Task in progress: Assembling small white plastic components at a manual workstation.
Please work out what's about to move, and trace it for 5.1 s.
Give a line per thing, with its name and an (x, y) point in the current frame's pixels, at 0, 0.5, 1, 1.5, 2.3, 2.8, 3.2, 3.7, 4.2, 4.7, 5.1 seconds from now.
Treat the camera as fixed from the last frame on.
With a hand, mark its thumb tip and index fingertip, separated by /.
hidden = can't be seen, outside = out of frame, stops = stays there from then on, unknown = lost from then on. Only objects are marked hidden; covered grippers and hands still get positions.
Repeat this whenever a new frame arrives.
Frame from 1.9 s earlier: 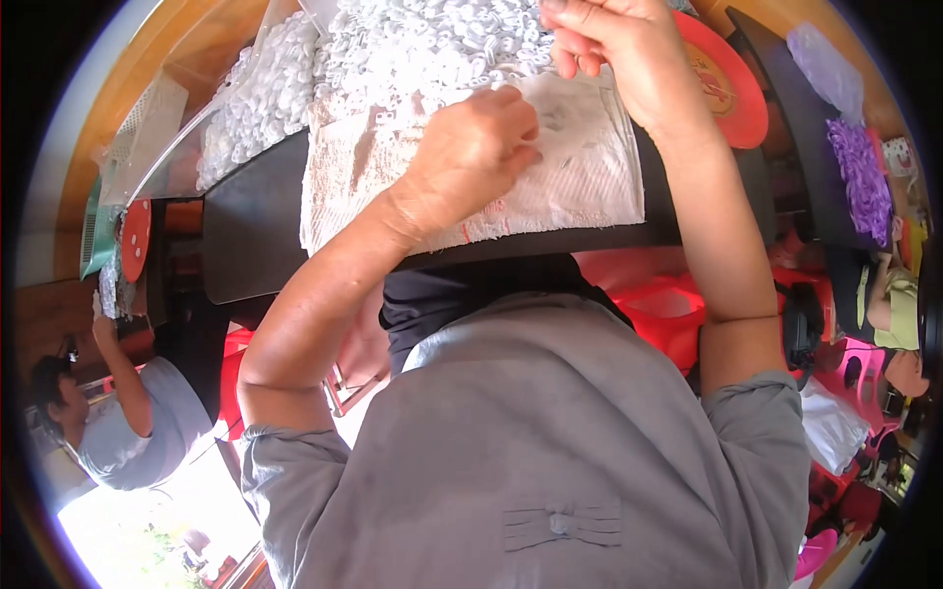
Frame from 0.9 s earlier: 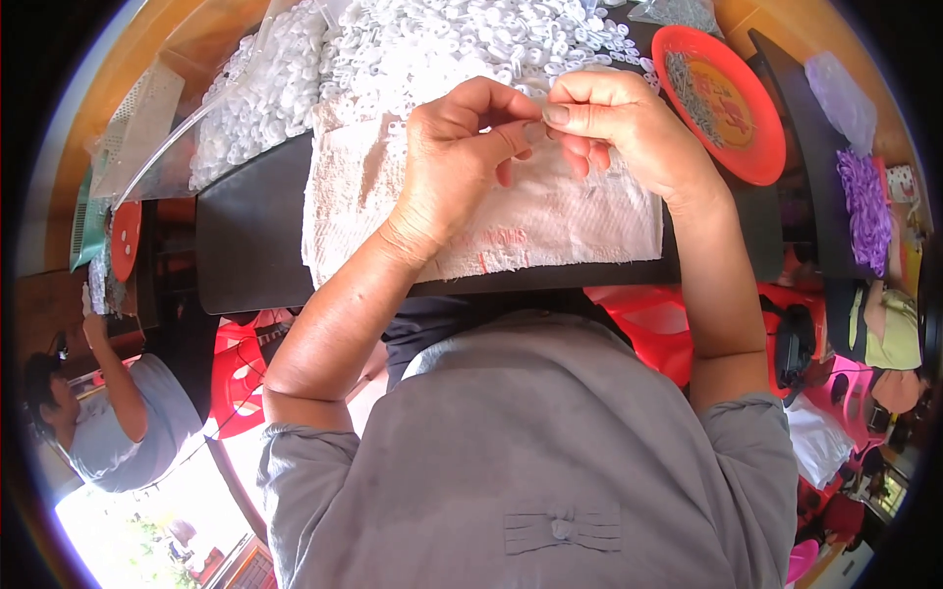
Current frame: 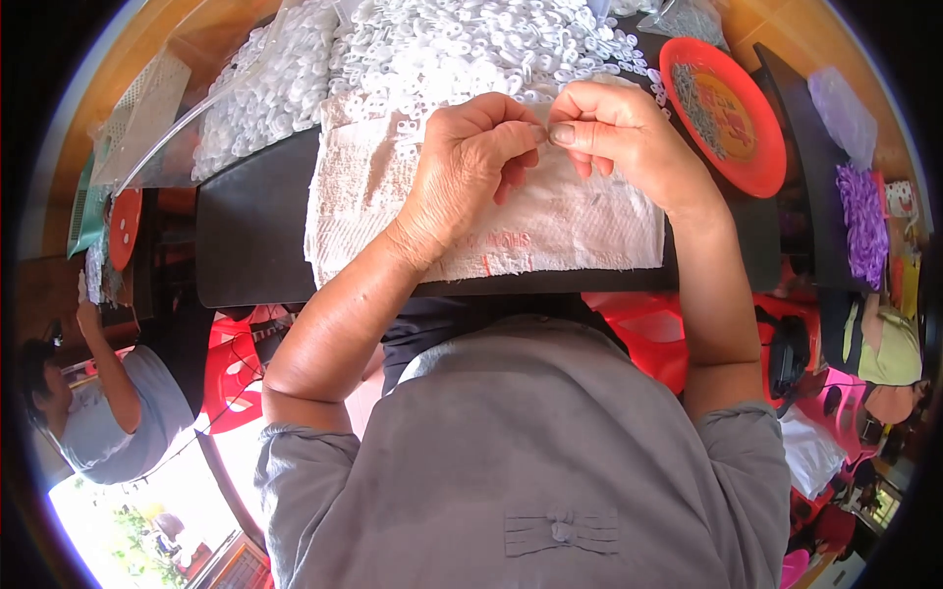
small white plastic clip piece: hidden hidden hidden hidden hidden (412, 147) (423, 140) (438, 131) (455, 121) (502, 88) (500, 92)
tiny metal spring: (548, 133) (543, 122) (544, 123) (544, 122) (544, 121) (538, 122) (538, 115) (537, 107) (536, 99) (511, 82) (517, 82)
left hand: (537, 128)/(540, 138) (533, 126)/(533, 127) (534, 125)/(535, 131) (517, 110)/(521, 117) (533, 116)/(543, 126) (401, 125)/(396, 124) (413, 149)/(409, 144) (411, 150)/(406, 145) (444, 133)/(441, 137) (496, 87)/(503, 98) (493, 98)/(499, 105)
right hand: (557, 132)/(565, 145) (559, 125)/(561, 132) (564, 130)/(563, 126) (576, 166)/(573, 160) (558, 123)/(553, 111) (553, 119)/(550, 113) (558, 129)/(547, 123) (563, 124)/(559, 122) (551, 100)/(545, 100) (520, 80)/(515, 80) (526, 81)/(523, 79)

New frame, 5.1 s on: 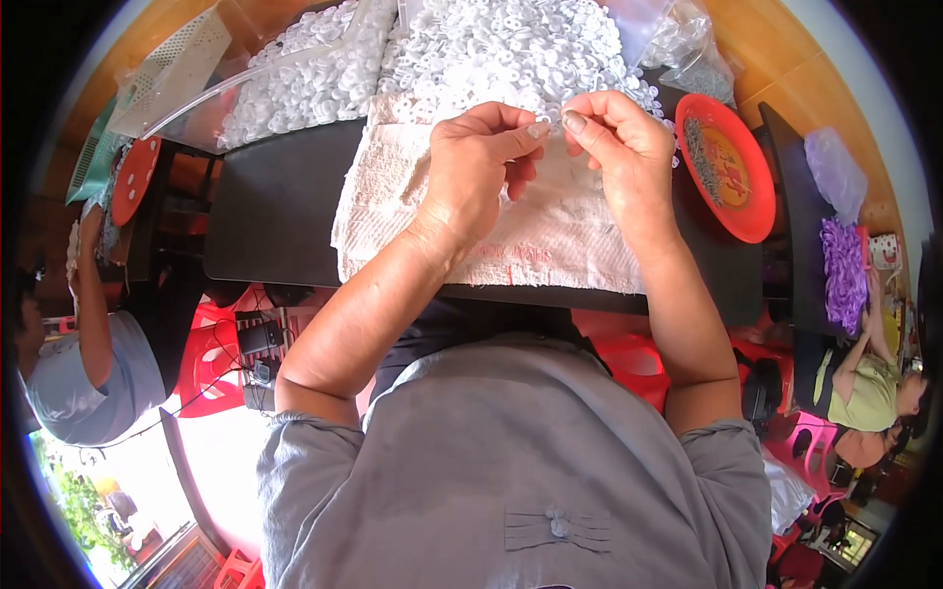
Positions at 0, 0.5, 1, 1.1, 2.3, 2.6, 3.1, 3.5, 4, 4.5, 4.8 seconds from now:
small white plastic clip piece: (545, 122) (542, 119) (539, 126) (537, 129) (535, 134) (532, 141) (527, 129) (523, 121) (531, 122) (531, 134) (516, 119)
tiny metal spring: (561, 116) (557, 120) (547, 128) (544, 132) (544, 134) (538, 140) (534, 127) (537, 117) (539, 124) (538, 136) hidden
left hand: (538, 126)/(541, 133) (538, 125)/(540, 133) (535, 130)/(537, 137) (533, 129)/(535, 137) (535, 137)/(530, 142) (533, 145)/(531, 148) (527, 134)/(526, 141) (522, 125)/(520, 132) (527, 127)/(527, 136) (531, 139)/(531, 144) (516, 124)/(516, 133)
right hand: (571, 117)/(566, 115) (566, 121)/(564, 118) (556, 131)/(562, 130) (554, 132)/(557, 132) (558, 133)/(554, 134) (552, 138)/(550, 139) (548, 130)/(544, 131) (545, 118)/(546, 124) (546, 123)/(544, 132) (548, 137)/(544, 141) (536, 118)/(538, 127)

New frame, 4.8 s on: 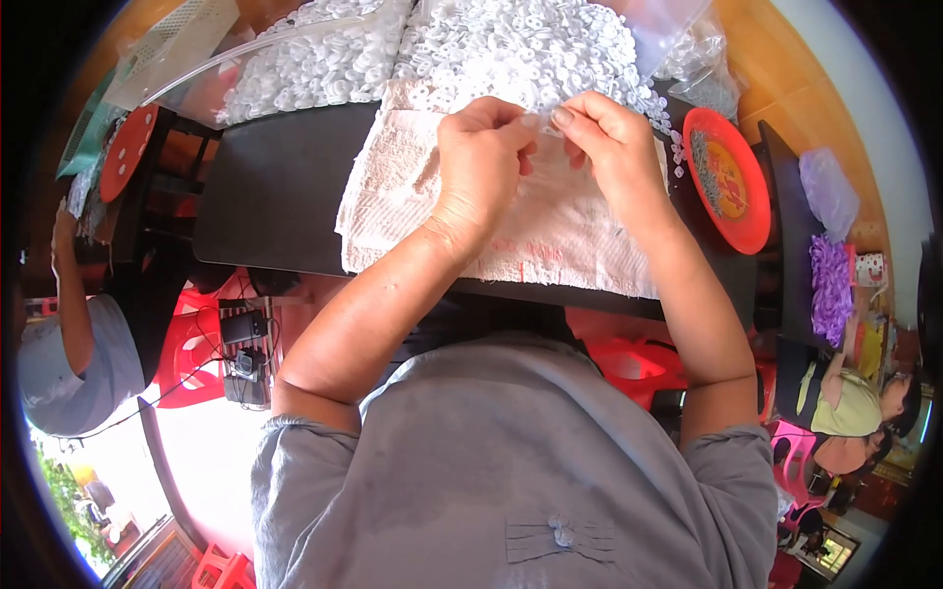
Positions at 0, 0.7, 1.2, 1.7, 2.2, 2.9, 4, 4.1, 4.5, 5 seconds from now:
small white plastic clip piece: (536, 116) (504, 97) (512, 100) (521, 103) (522, 101) (524, 105) (552, 123) (552, 123) (554, 126) (561, 132)
small white plastic clip piece: hidden hidden (563, 165) hidden hidden hidden (573, 121) stops
left hand: (536, 122)/(534, 130) (503, 100)/(499, 107) (510, 105)/(508, 109) (517, 105)/(519, 112) (514, 105)/(518, 110) (520, 108)/(520, 115) (549, 123)/(547, 131) (549, 123)/(546, 131) (550, 125)/(547, 133) (561, 129)/(556, 136)
right hand: (556, 118)/(557, 126) (576, 158)/(565, 153) (594, 158)/(594, 153) (566, 159)/(568, 154) (564, 174)/(545, 165) (578, 163)/(569, 158) (585, 122)/(572, 124) (586, 121)/(571, 124) (587, 122)/(575, 127) (582, 126)/(570, 133)

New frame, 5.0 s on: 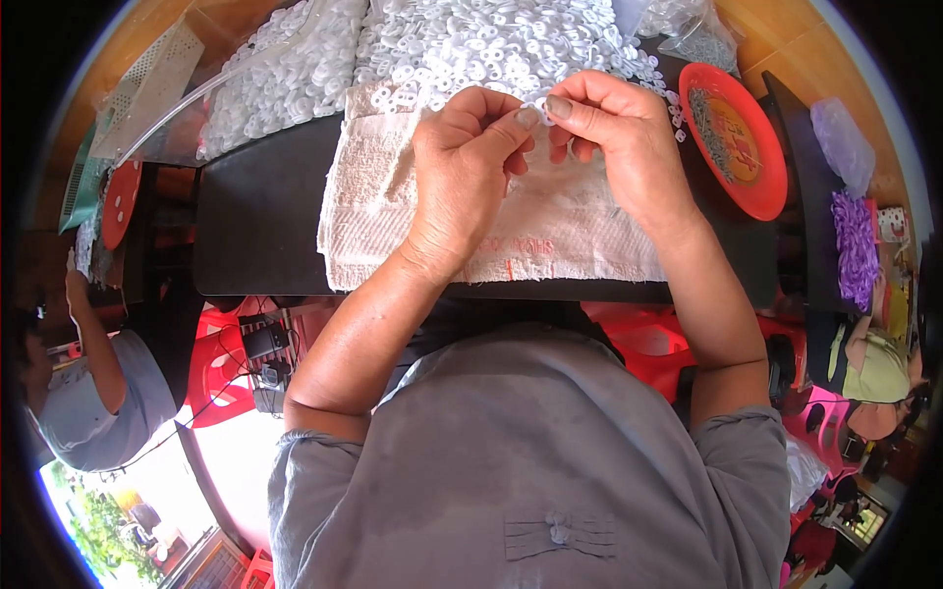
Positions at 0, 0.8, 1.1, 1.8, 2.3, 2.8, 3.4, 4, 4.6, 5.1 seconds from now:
small white plastic clip piece: (532, 112) (535, 114) (541, 117) (538, 114) (526, 116) (532, 107) (531, 114) (530, 107) (530, 114) (513, 102)
left hand: (530, 110)/(528, 117) (535, 115)/(532, 120) (540, 119)/(536, 124) (535, 117)/(535, 125) (524, 114)/(522, 127) (517, 110)/(520, 119) (524, 115)/(523, 126) (517, 106)/(525, 118) (523, 115)/(528, 126) (507, 102)/(511, 110)
right hand: (553, 102)/(543, 111) (554, 101)/(545, 112) (558, 101)/(548, 114) (557, 103)/(556, 118) (540, 108)/(543, 127) (557, 90)/(550, 112) (542, 105)/(540, 118) (555, 98)/(550, 114) (546, 108)/(539, 124) (550, 143)/(559, 138)

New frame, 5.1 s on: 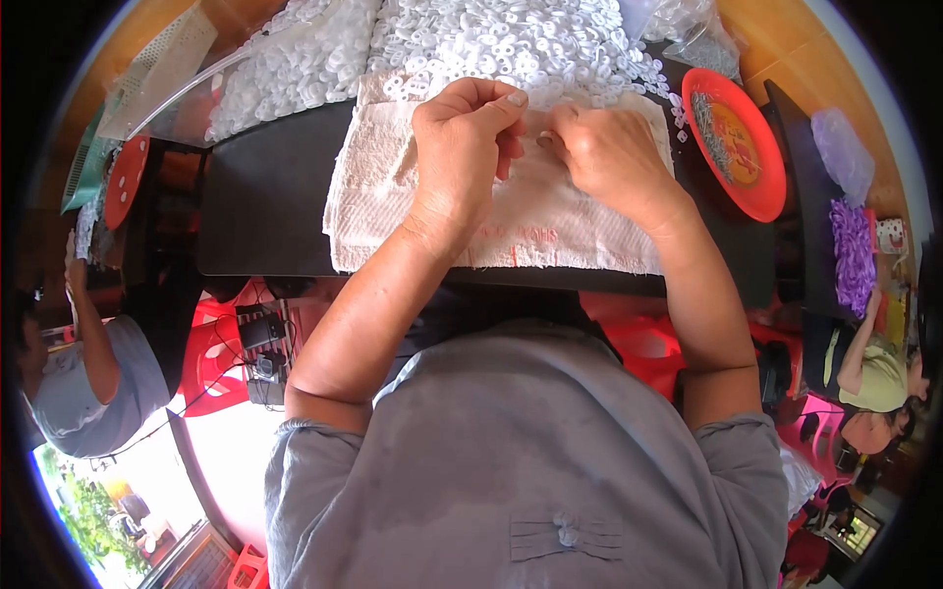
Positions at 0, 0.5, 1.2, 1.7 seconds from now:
small white plastic clip piece: (523, 94) (525, 91) (577, 129) (569, 137)
left hand: (517, 94)/(520, 102) (521, 96)/(523, 101) (573, 148)/(569, 110) (573, 161)/(559, 128)
right hand: (556, 137)/(565, 133) (564, 144)/(557, 140) (585, 111)/(590, 136) (576, 128)/(583, 149)

